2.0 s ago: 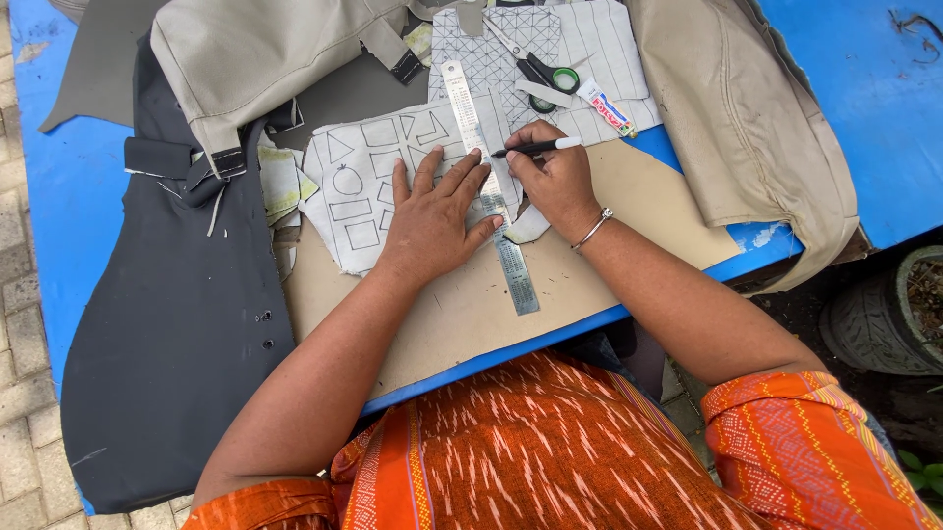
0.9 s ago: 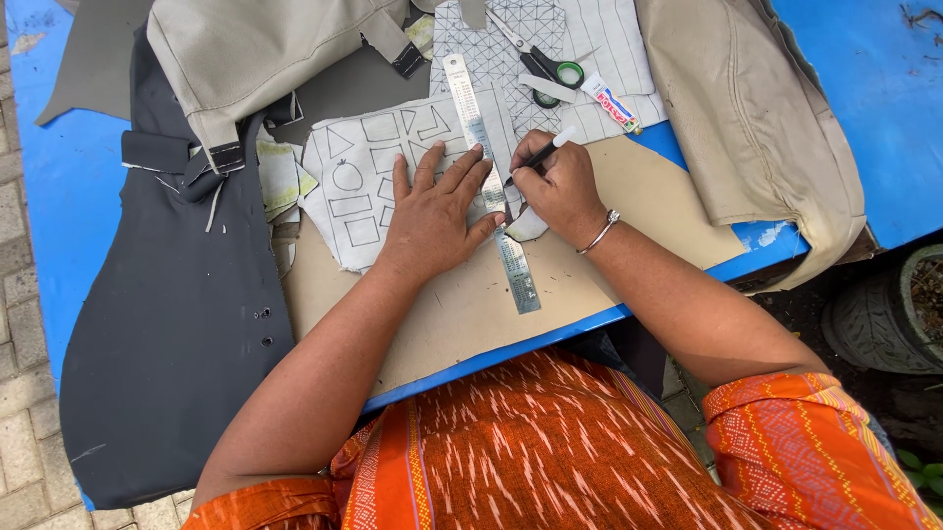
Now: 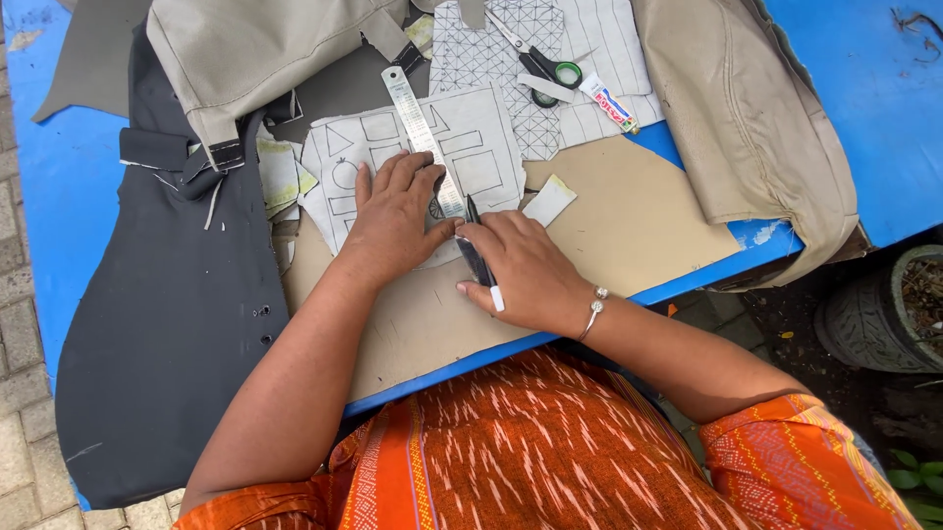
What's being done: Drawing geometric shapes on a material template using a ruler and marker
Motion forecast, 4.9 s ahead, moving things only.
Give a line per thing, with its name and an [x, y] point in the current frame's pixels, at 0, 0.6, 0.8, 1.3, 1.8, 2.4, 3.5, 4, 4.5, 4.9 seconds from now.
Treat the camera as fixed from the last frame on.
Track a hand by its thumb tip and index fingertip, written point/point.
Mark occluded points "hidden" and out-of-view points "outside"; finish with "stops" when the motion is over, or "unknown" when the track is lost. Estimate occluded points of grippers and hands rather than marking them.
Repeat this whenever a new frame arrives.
steel ruler: [439, 174] [453, 193] [452, 191] [454, 191] [455, 196] [456, 200] [455, 199] [455, 187] [453, 143] [450, 220]
black marker with white end: [483, 255] [528, 221] [535, 209] [519, 217] [534, 189] [524, 193] [533, 207] [537, 231] [560, 145] [542, 167]
small white fabric scrap: [550, 200] [566, 182] stops
left hand: [454, 224]/[439, 171] [461, 226]/[449, 172] [461, 227]/[449, 172] [462, 225]/[450, 173] [470, 232]/[449, 181] [480, 233]/[450, 192] [479, 232]/[450, 189] [460, 235]/[424, 173] [500, 290]/[475, 224] [545, 281]/[491, 216]
right hand: [463, 284]/[462, 228] [505, 214]/[498, 203] [509, 207]/[507, 194] [496, 212]/[492, 202] [502, 193]/[502, 188] [496, 196]/[494, 192] [505, 203]/[502, 197] [530, 239]/[519, 203] [556, 149]/[525, 131] [532, 175]/[511, 179]

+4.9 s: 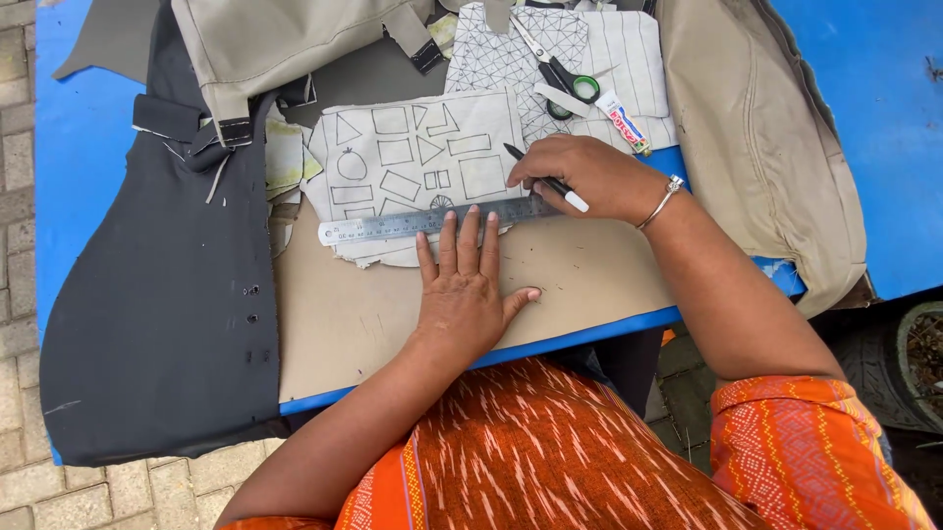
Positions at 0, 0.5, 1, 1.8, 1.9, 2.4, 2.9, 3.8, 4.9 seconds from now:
steel ruler: [449, 219] [451, 223] [449, 224] [450, 224] [450, 223] [449, 223] [448, 223] [453, 247] [458, 222]
black marker with white end: [547, 177] [535, 160] [527, 176] [548, 172] [550, 170] [552, 167] [537, 175] [571, 230] [585, 220]
left hand: [539, 292]/[492, 220] [542, 278]/[494, 216] [541, 279]/[493, 217] [541, 277]/[494, 217] [541, 277]/[494, 217] [540, 277]/[493, 218] [541, 278]/[494, 218] [524, 306]/[494, 249] [478, 256]/[467, 193]
right hand: [536, 184]/[515, 185] [505, 169]/[500, 160] [501, 192]/[494, 182] [523, 184]/[521, 183] [525, 182]/[524, 182] [524, 180]/[522, 178] [510, 186]/[508, 184] [565, 252]/[546, 221] [556, 209]/[545, 188]

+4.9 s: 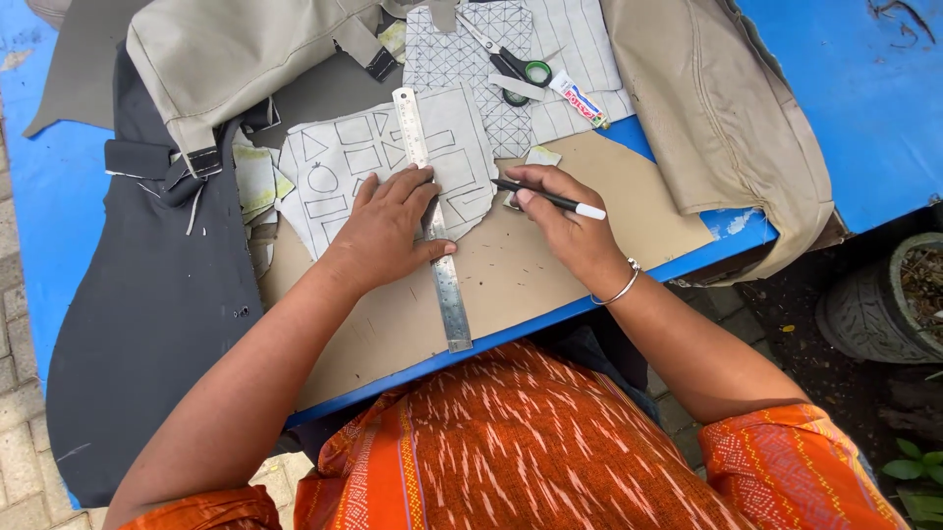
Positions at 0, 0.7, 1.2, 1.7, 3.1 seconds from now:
steel ruler: [432, 219] [443, 238] [442, 239] stops
black marker with white end: [548, 197] [531, 194] [523, 200] [507, 210] [494, 231]
left hand: [455, 248]/[436, 190] [448, 279]/[457, 207] [444, 281]/[463, 215] [434, 278]/[460, 216] [437, 277]/[453, 223]
right hand: [518, 190]/[505, 172] [512, 191]/[504, 182] [505, 192]/[501, 185] [491, 202]/[490, 193] [473, 224]/[468, 208]

